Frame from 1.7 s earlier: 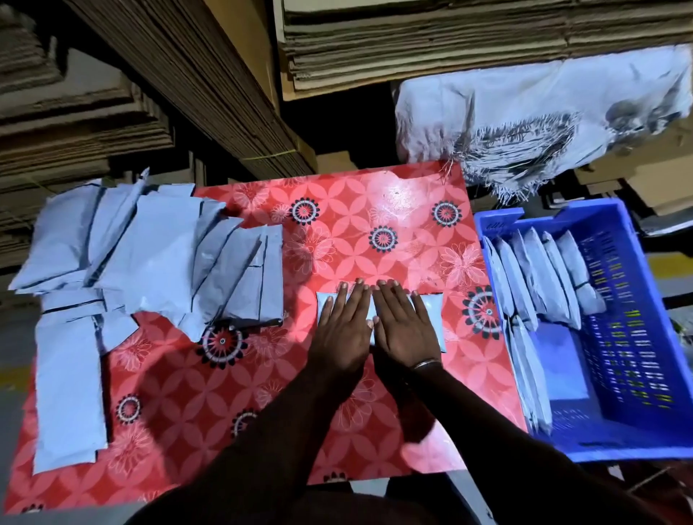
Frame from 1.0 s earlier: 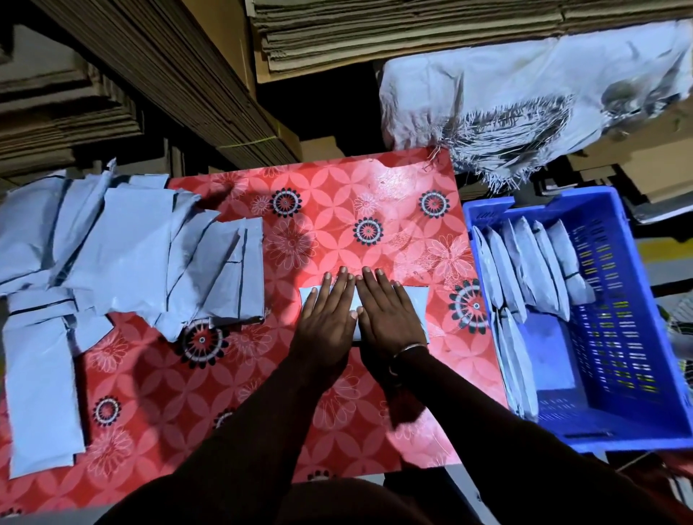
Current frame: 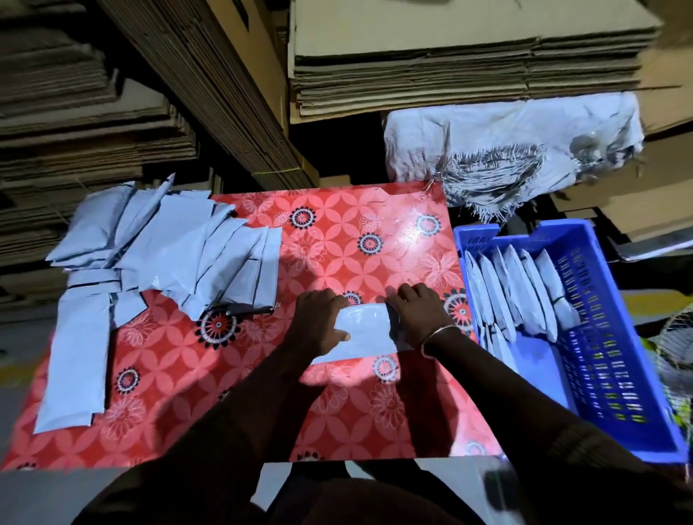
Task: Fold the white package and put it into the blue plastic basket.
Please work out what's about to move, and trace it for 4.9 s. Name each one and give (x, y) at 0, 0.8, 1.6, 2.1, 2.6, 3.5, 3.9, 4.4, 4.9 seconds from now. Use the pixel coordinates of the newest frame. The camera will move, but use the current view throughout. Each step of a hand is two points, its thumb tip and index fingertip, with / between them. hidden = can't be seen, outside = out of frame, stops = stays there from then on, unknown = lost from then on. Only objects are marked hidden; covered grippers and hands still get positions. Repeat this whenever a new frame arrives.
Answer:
white plastic package: (364, 330) (368, 329) (370, 326) (373, 329) (391, 335) (548, 376) (542, 372) (519, 379) (528, 379)
left hand: (346, 341)/(343, 307) (356, 331)/(356, 306) (351, 334)/(350, 305) (352, 346)/(334, 309) (371, 350)/(359, 300) (521, 350)/(524, 338) (548, 346)/(537, 344) (541, 350)/(524, 351) (486, 308)/(483, 303)
right hand: (402, 338)/(396, 304) (380, 332)/(376, 303) (369, 334)/(366, 305) (401, 344)/(413, 306) (415, 357)/(412, 344) (528, 362)/(535, 330) (548, 375)/(534, 344) (513, 383)/(516, 354) (506, 317)/(495, 302)

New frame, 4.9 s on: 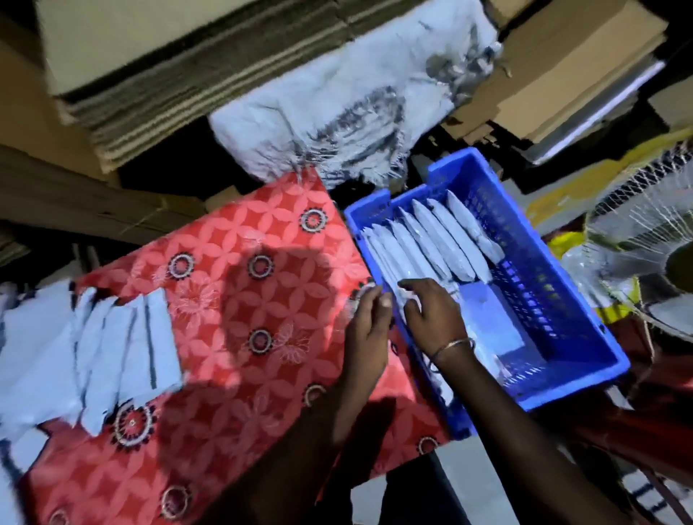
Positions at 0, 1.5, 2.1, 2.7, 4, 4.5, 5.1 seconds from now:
white plastic package: hidden outside (61, 491) (234, 381) (252, 360) (265, 367) (285, 359)
white plastic package: hidden hidden (100, 461) (121, 455) stops
left hand: (387, 301)/(387, 293) outside (115, 504)/(121, 494) (219, 416)/(229, 399) (241, 380)/(239, 348) (261, 375)/(240, 336) (294, 405)/(287, 388)
right hand: (410, 302)/(400, 285) outside (126, 453)/(103, 460) (277, 344)/(279, 335) (276, 357)/(272, 323) (303, 364)/(298, 324) (329, 377)/(330, 369)

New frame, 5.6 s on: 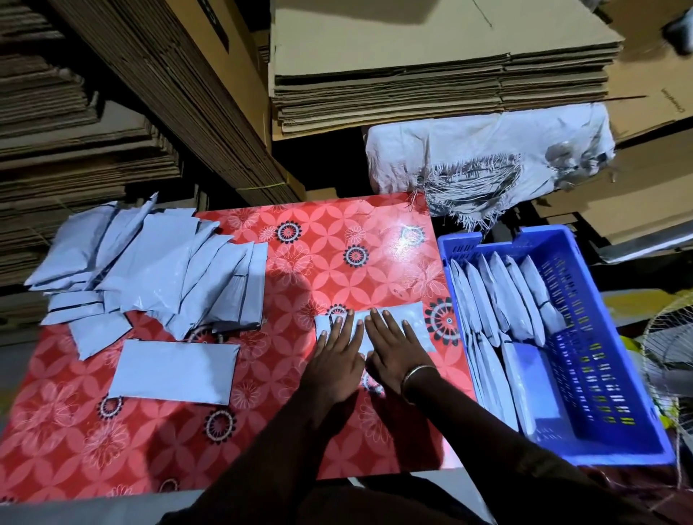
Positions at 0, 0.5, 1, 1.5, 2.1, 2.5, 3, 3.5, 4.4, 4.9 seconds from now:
white plastic package: (371, 330) (373, 330) (372, 333) (378, 337) (403, 354) (506, 359) (526, 380) stops
white plastic package: (174, 371) (174, 371) (174, 371) (174, 371) (174, 371) (174, 371) (174, 371) (174, 371) (180, 370) (210, 362)
left hand: (361, 353)/(360, 322) (360, 356)/(359, 325) (349, 356)/(350, 322) (339, 348)/(336, 323) (391, 360)/(375, 352) (501, 366)/(506, 357) (544, 378)/(540, 386) (527, 349)/(530, 355) (203, 386)/(208, 385) (159, 394)/(146, 373)
right hand: (373, 350)/(369, 317) (371, 351)/(370, 315) (381, 342)/(394, 308) (413, 346)/(427, 319) (414, 363)/(425, 344) (512, 363)/(517, 348) (536, 384)/(528, 369) (529, 360)/(524, 360) (257, 392)/(251, 386) (200, 394)/(207, 371)

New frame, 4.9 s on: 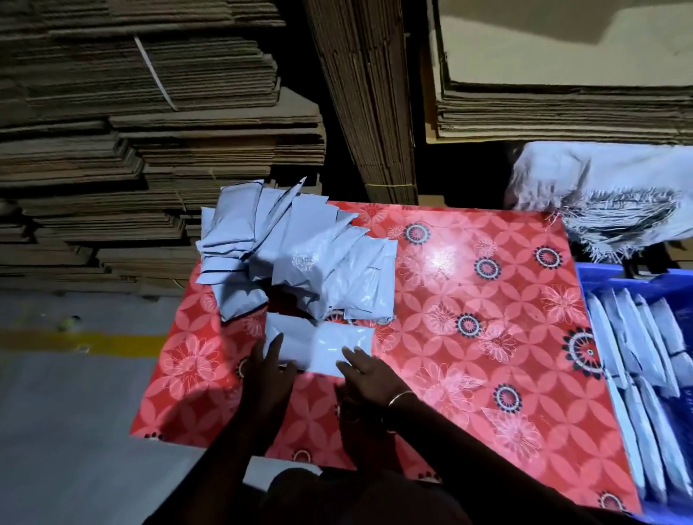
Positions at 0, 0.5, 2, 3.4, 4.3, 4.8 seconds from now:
white plastic package: (318, 345) (396, 351) (395, 352) (418, 353) stops
left hand: (294, 368)/(281, 345) (371, 386)/(364, 349) (344, 377)/(348, 349) (390, 388)/(389, 365) (402, 372)/(403, 335) (369, 373)/(370, 341)
right hand: (341, 376)/(340, 355) (430, 381)/(433, 358) (424, 369)/(437, 335) (448, 383)/(453, 381) (409, 371)/(416, 337) (451, 372)/(473, 341)

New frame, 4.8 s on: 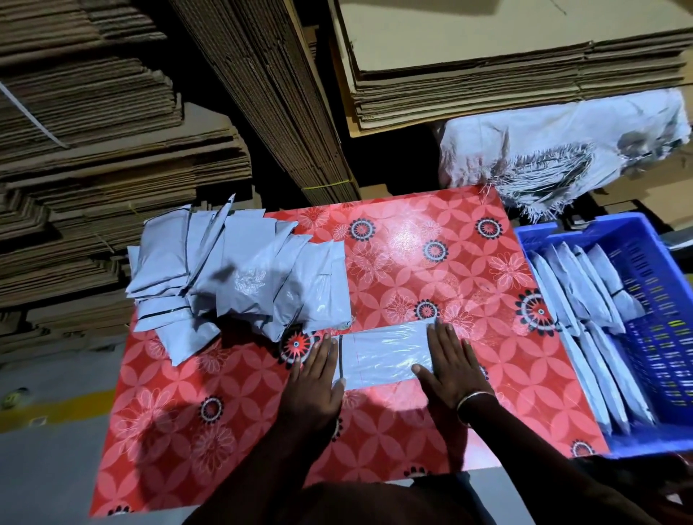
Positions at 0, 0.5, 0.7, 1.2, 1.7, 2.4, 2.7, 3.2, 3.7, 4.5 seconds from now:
white plastic package: (386, 354) (396, 353) (395, 364) (490, 356) (627, 365) (610, 373) (598, 383) (623, 360) (637, 368) (637, 368)
left hand: (338, 383)/(333, 350) (375, 373)/(366, 337) (379, 376)/(371, 350) (510, 363)/(497, 335) (673, 359)/(635, 333) (624, 328)/(615, 339) (625, 342)/(621, 345) (618, 337)/(620, 332) (405, 351)/(405, 347) (109, 292)/(111, 289)
right hand: (416, 363)/(433, 326) (412, 387)/(411, 370) (411, 386)/(412, 359) (517, 353)/(510, 329) (660, 349)/(647, 339) (633, 346)/(622, 335) (618, 348)/(608, 344) (647, 318)/(633, 317) (452, 318)/(442, 312) (164, 289)/(166, 277)

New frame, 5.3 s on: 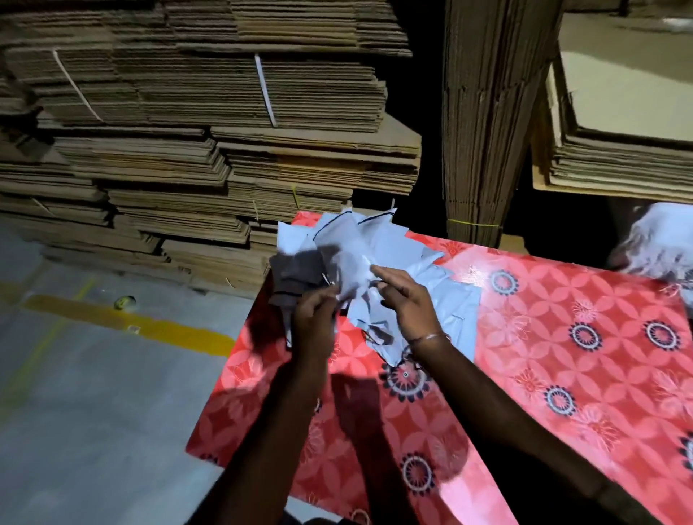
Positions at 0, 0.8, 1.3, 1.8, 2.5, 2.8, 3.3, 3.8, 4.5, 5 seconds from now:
white plastic package: (344, 279) (550, 412) (577, 421) (587, 437) (591, 438) (593, 440) (591, 437) (645, 440) (615, 452) (617, 452)
white plastic package: (342, 249) (409, 349) stops
left hand: (337, 298)/(342, 292) (515, 421)/(522, 418) (563, 416)/(554, 381) (588, 451)/(583, 410) (588, 449)/(592, 409) (585, 444)/(593, 408) (564, 431)/(548, 394) (596, 441)/(614, 430) (596, 427)/(575, 390) (599, 427)/(586, 392)
right hand: (380, 287)/(373, 273) (613, 435)/(612, 420) (618, 428)/(611, 399) (600, 454)/(595, 414) (598, 449)/(595, 409) (602, 453)/(602, 413) (638, 454)/(640, 419) (692, 468)/(688, 447) (617, 434)/(611, 400) (615, 436)/(618, 397)

